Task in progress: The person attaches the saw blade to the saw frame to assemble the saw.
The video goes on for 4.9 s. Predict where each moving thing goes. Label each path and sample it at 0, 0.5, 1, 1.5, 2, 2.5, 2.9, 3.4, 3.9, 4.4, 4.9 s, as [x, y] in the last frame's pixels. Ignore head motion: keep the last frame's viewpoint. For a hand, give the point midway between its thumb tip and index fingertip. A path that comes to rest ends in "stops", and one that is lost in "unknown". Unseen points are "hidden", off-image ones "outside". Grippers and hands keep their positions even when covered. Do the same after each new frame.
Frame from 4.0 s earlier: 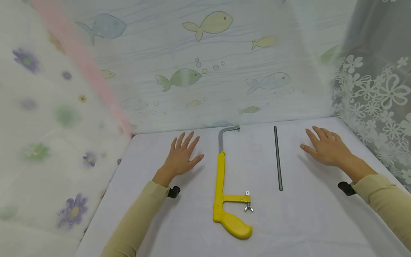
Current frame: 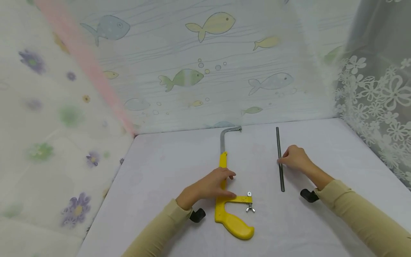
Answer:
thin dark metal saw blade: [280, 159] [279, 159] [276, 157] [276, 158] [274, 158] [263, 159] [259, 158] [255, 157] [252, 156] stops
left hand: [234, 187] [239, 195] [236, 196] stops
right hand: [279, 161] [280, 160] [277, 158] [275, 158] [272, 159] [261, 159] [257, 159] [252, 158] stops

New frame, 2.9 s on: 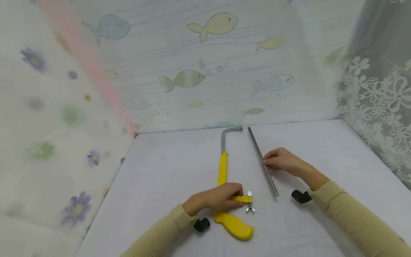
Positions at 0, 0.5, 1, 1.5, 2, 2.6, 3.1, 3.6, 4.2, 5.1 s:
thin dark metal saw blade: [263, 161] [258, 161] [256, 160] [255, 160] [255, 160] [255, 160] [253, 160] [251, 161] [247, 161] [246, 160]
right hand: [261, 162] [256, 161] [253, 160] [253, 160] [252, 160] [252, 161] [251, 163] [249, 163] [247, 166] [245, 168]

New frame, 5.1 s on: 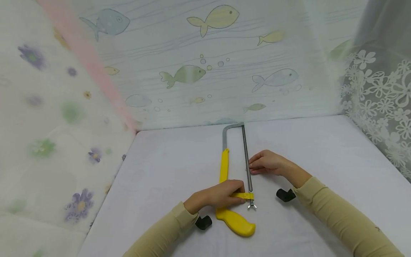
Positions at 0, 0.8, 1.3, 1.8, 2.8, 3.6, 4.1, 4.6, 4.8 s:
right hand: [247, 165] [253, 186] [256, 206] [255, 213] [255, 210] [252, 213] [257, 211] [253, 213] [252, 212]

